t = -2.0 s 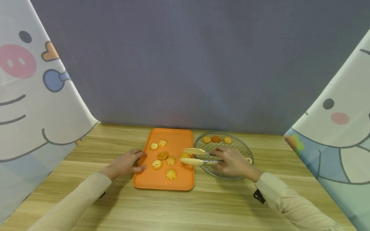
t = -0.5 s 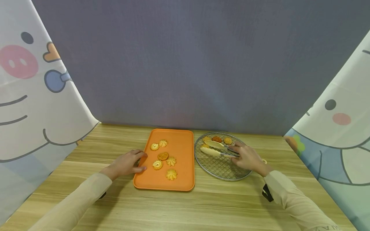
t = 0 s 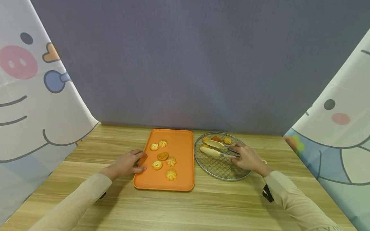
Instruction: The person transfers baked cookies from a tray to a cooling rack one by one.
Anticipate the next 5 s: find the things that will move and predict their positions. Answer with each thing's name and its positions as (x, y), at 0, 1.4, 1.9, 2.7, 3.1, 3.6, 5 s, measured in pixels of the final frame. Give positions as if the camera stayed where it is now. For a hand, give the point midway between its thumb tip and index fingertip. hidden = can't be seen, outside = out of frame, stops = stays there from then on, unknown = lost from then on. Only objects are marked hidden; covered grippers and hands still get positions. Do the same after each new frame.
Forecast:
metal tongs with cream tips: (226, 152) (208, 165) (202, 170) (198, 172) (198, 172) (198, 171) (226, 156)
golden star-shaped cookie: (171, 175) (171, 175) (171, 175) (171, 175) (171, 174) (172, 172) (201, 151)
right hand: (231, 155) (212, 169) (206, 174) (201, 176) (201, 176) (202, 175) (230, 159)

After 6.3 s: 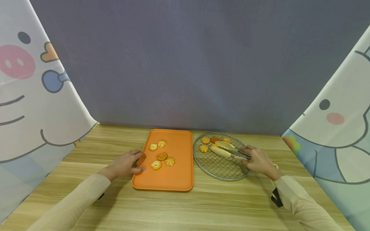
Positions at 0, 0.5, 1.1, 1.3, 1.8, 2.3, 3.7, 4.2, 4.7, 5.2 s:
metal tongs with cream tips: (236, 153) (236, 153) (235, 152) (232, 152) (221, 156) (209, 159) (195, 160) stops
right hand: (243, 157) (243, 157) (241, 155) (237, 156) (224, 159) (211, 163) (196, 164) stops

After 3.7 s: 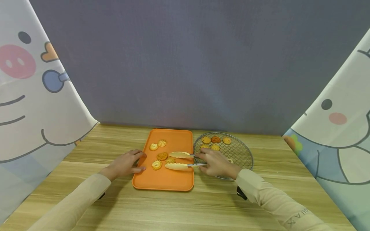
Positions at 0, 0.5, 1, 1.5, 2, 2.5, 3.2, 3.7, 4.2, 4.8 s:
metal tongs with cream tips: (195, 160) (196, 160) (196, 160) (197, 161) (197, 161) (195, 160) (199, 158) (210, 155) (223, 154) (238, 153)
golden star-shaped cookie: (170, 160) (170, 160) (170, 160) (172, 160) (172, 161) (173, 160) (176, 157) (187, 155) (201, 150) (217, 147)
right hand: (196, 164) (197, 164) (197, 164) (199, 164) (198, 164) (197, 164) (200, 161) (213, 159) (227, 157) (244, 157)

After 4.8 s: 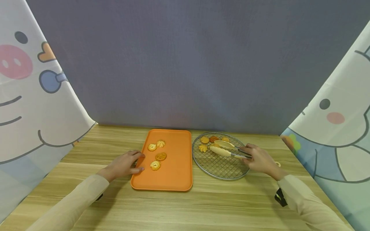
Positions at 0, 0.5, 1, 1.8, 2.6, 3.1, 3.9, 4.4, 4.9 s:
metal tongs with cream tips: (236, 152) (243, 152) (244, 153) (245, 153) (231, 154) (217, 156) (193, 158) (187, 155) (186, 154)
golden star-shaped cookie: (216, 146) (223, 146) stops
right hand: (243, 156) (250, 156) (252, 157) (252, 156) (236, 159) (220, 160) (195, 161) (187, 158) (186, 157)

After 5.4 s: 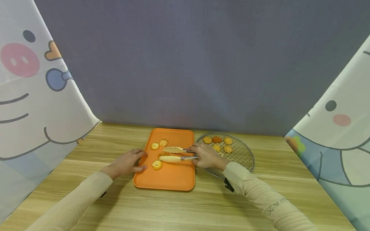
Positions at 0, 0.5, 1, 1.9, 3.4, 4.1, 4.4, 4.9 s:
metal tongs with cream tips: (188, 155) (188, 154) (187, 155) (192, 153) (225, 159) (231, 162) stops
brown round cookie: (164, 155) (164, 154) (165, 154) (169, 152) (201, 155) (207, 157) stops
right hand: (188, 157) (188, 157) (187, 157) (193, 157) (229, 163) (236, 165) stops

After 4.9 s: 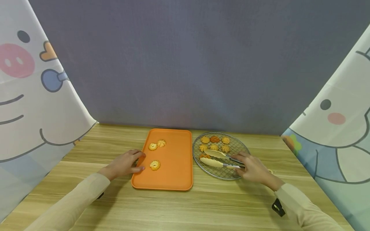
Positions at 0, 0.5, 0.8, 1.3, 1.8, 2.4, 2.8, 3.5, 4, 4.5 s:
metal tongs with cream tips: (230, 162) (229, 162) (224, 162) (212, 162) (198, 164) (185, 163) (180, 163) stops
right hand: (234, 166) (233, 165) (227, 165) (215, 166) (200, 168) (186, 167) (180, 167) stops

